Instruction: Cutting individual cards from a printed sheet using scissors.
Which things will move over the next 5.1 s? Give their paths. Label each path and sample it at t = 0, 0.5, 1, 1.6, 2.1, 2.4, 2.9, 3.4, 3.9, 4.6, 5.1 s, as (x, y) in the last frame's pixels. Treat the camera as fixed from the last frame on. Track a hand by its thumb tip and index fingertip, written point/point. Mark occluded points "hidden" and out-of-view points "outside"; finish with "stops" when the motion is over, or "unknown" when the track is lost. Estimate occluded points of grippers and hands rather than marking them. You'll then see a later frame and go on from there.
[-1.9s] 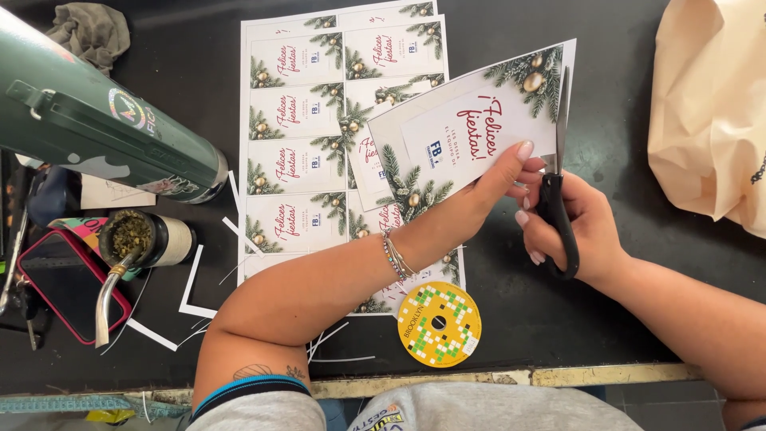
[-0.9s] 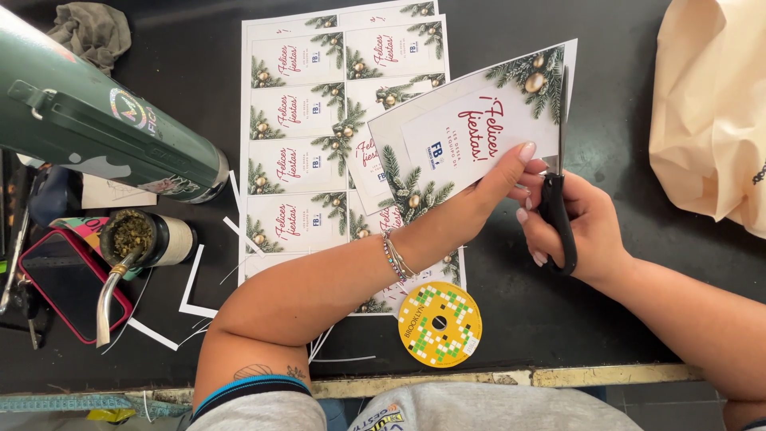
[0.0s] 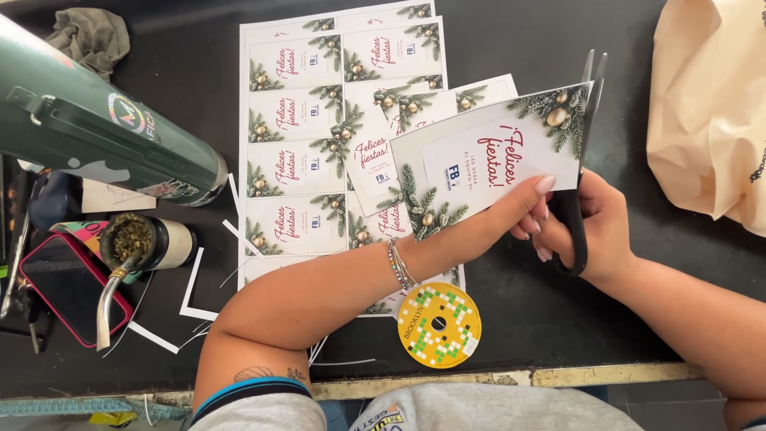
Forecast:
black-handled scissors: (572, 180) (576, 179) (607, 143) (618, 141) (608, 158) (553, 182) (548, 188) stops
Felices fiestas card: (491, 158) (493, 157) (490, 107) (523, 100) (540, 110) (490, 69) (487, 69) (488, 74) stops
left hand: (552, 183)/(547, 214) (550, 187)/(545, 214) (497, 178)/(491, 174) (522, 153)/(463, 57) (540, 184)/(555, 172) (518, 144)/(522, 106) (516, 142)/(522, 113) (517, 145)/(524, 116) (518, 146)/(526, 117) (520, 149)/(519, 84) (519, 151)/(519, 85)
right hand: (522, 205)/(536, 214) (527, 196)/(539, 209) (552, 177)/(570, 171) (548, 173)/(578, 172) (538, 192)/(572, 187) (516, 229)/(532, 201) (518, 237)/(523, 210) (517, 234)/(524, 212) (516, 232)/(522, 212) (519, 223)/(529, 216) (516, 219)/(530, 218)

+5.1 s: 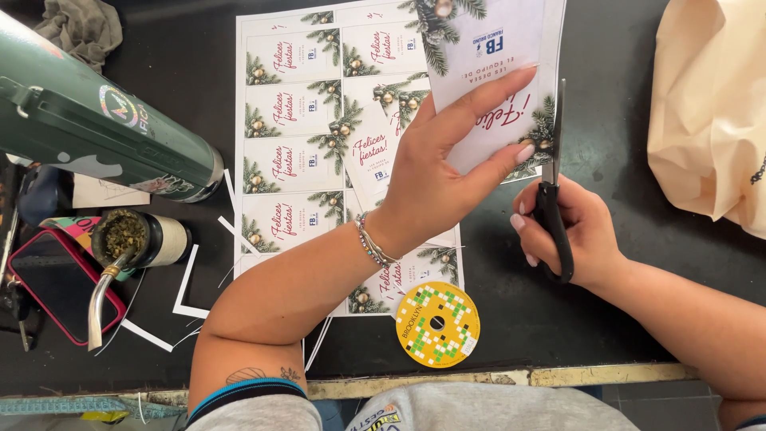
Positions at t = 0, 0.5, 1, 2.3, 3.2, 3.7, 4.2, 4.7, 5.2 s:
black-handled scissors: (549, 186) (551, 188) (552, 187) (565, 203) (579, 215) (579, 222) (580, 225) (601, 179) (609, 175)
Felices fiestas card: (494, 72) (495, 76) (496, 76) (535, 105) (550, 116) (550, 123) (556, 125) (570, 143) (577, 144)
left hand: (523, 147)/(525, 78) (528, 150)/(530, 80) (526, 151)/(528, 84) (541, 184)/(556, 116) (553, 202)/(565, 133) (551, 206)/(568, 138) (552, 208)/(569, 141) (558, 227)/(582, 160) (562, 234)/(587, 162)
right hand: (517, 216)/(530, 215) (522, 219)/(531, 216) (522, 218)/(532, 216) (530, 214)/(544, 212) (543, 220)/(553, 207) (543, 222)/(556, 213) (535, 214)/(560, 210) (542, 213)/(565, 198) (545, 222)/(565, 188)

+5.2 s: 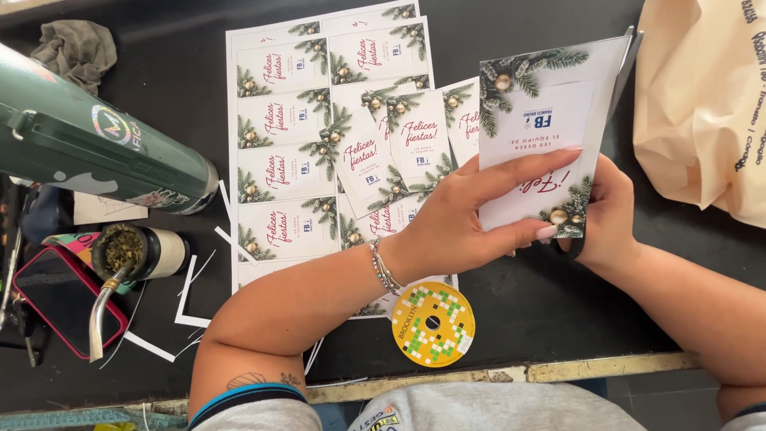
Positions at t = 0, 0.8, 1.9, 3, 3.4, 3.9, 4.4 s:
black-handled scissors: (596, 168) (589, 170) (551, 138) (544, 139) (535, 140) (509, 183) (441, 178)
Felices fiestas card: (542, 139) (540, 134) (355, 64) (397, 97) (385, 96) stops
Felices fiestas card: (363, 159) (363, 159) (363, 159) (363, 159) (363, 159) (363, 159) (342, 179)
left hand: (549, 227)/(567, 156) (539, 220)/(566, 151) (320, 58)/(309, 63) (412, 119)/(423, 87) (421, 140)/(426, 79) (353, 192)/(335, 111) (397, 188)/(376, 132)
right hand: (535, 217)/(555, 183) (535, 216)/(557, 188) (514, 162)/(530, 162) (508, 166)/(526, 166) (504, 169)/(521, 167) (483, 214)/(487, 198) (426, 214)/(417, 162)

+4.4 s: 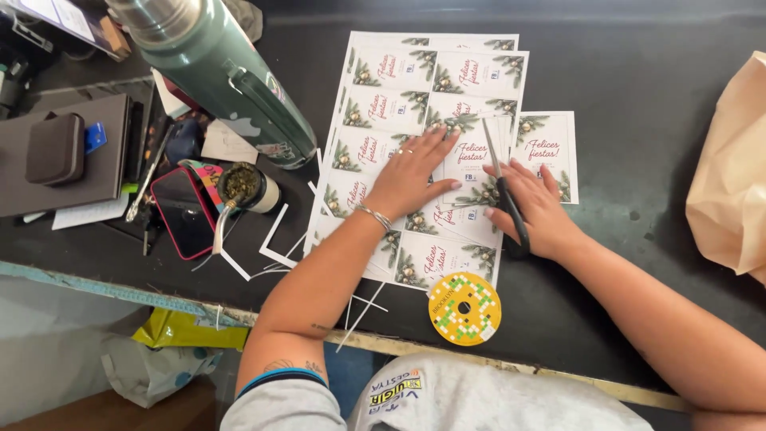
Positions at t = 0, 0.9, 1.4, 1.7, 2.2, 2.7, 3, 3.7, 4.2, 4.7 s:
black-handled scissors: (503, 187) (516, 185) (585, 138) (578, 143) (593, 135) (582, 139) (615, 131) (617, 150) (594, 190) (532, 222)
Felices fiestas card: (543, 153) (543, 153) (546, 159) (547, 158) (556, 151) (559, 153) (558, 139) (515, 185) (492, 200) (445, 157)
Felices fiestas card: (440, 162) (455, 162) (463, 159) (465, 159) (466, 156) (461, 143) stops
left hand: (463, 186)/(458, 137) (466, 186)/(461, 154) (465, 185)/(468, 155) (464, 184)/(470, 159) (461, 178)/(468, 155) (498, 165)/(497, 147) (500, 158)/(501, 148) (527, 204)/(521, 240) (524, 220)/(525, 240) (492, 163)/(505, 192)
right hand: (483, 212)/(486, 169) (497, 212)/(500, 185) (546, 181)/(578, 123) (543, 195)/(577, 132) (547, 182)/(588, 133) (541, 183)/(583, 142) (555, 167)/(610, 114) (550, 179)/(596, 153) (540, 216)/(568, 192) (513, 263)/(519, 220)

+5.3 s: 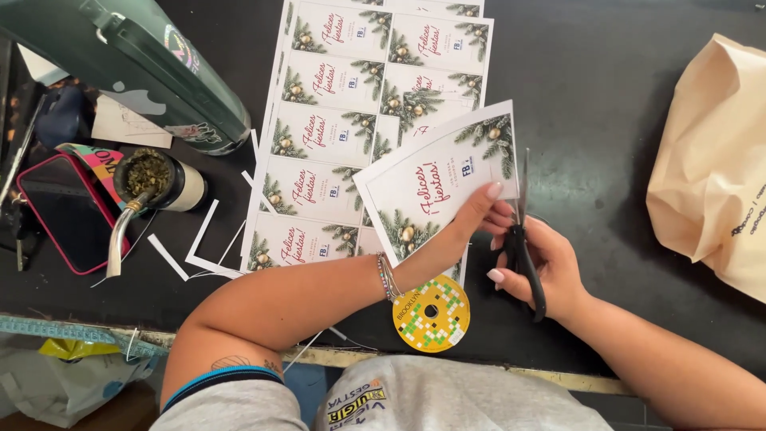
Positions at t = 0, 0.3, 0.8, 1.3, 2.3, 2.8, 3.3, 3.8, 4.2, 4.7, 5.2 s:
Felices fiestas card: (440, 182) (439, 185) (453, 197) (451, 199) (455, 200) (454, 200) (454, 200) (455, 199) (454, 202) (451, 202) (448, 201)
left hand: (494, 184)/(511, 210) (498, 187)/(511, 212) (505, 196)/(518, 222) (506, 203)/(519, 227) (506, 200)/(517, 226) (508, 206)/(516, 229) (508, 208)/(519, 231) (510, 209)/(516, 233) (511, 210)/(519, 236) stops
right hand: (490, 271)/(495, 240) (492, 272)/(499, 239) (494, 273)/(499, 235) (497, 273)/(501, 241) (498, 266)/(505, 247) (498, 263)/(506, 255) (497, 258)/(506, 256) (496, 258)/(505, 257) (498, 260)/(507, 260) stops

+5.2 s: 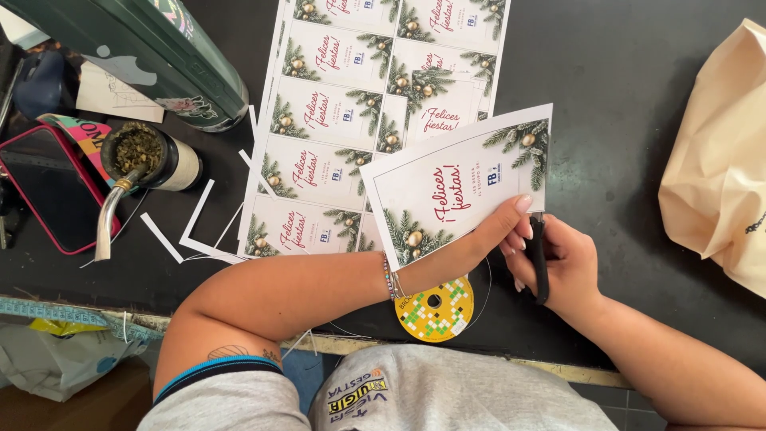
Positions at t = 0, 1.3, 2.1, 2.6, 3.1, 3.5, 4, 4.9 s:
black-handled scissors: (537, 225) (565, 233) (563, 235) (555, 214) stops
Felices fiestas card: (458, 186) (485, 220) (486, 221) (518, 76) (536, 98) stops
left hand: (526, 201)/(531, 228) (538, 239)/(526, 277) (534, 246)/(514, 275) (494, 140)/(490, 127) (506, 166)/(476, 92) (511, 172)/(486, 104) (511, 175)/(485, 106) (513, 177)/(493, 113)
right hand: (505, 246)/(521, 250) (514, 242)/(533, 249) (517, 239)/(538, 241) (521, 239)/(528, 231) (523, 244)/(527, 232) (523, 246)/(526, 231) (525, 247)/(527, 231) (525, 241)/(530, 234)

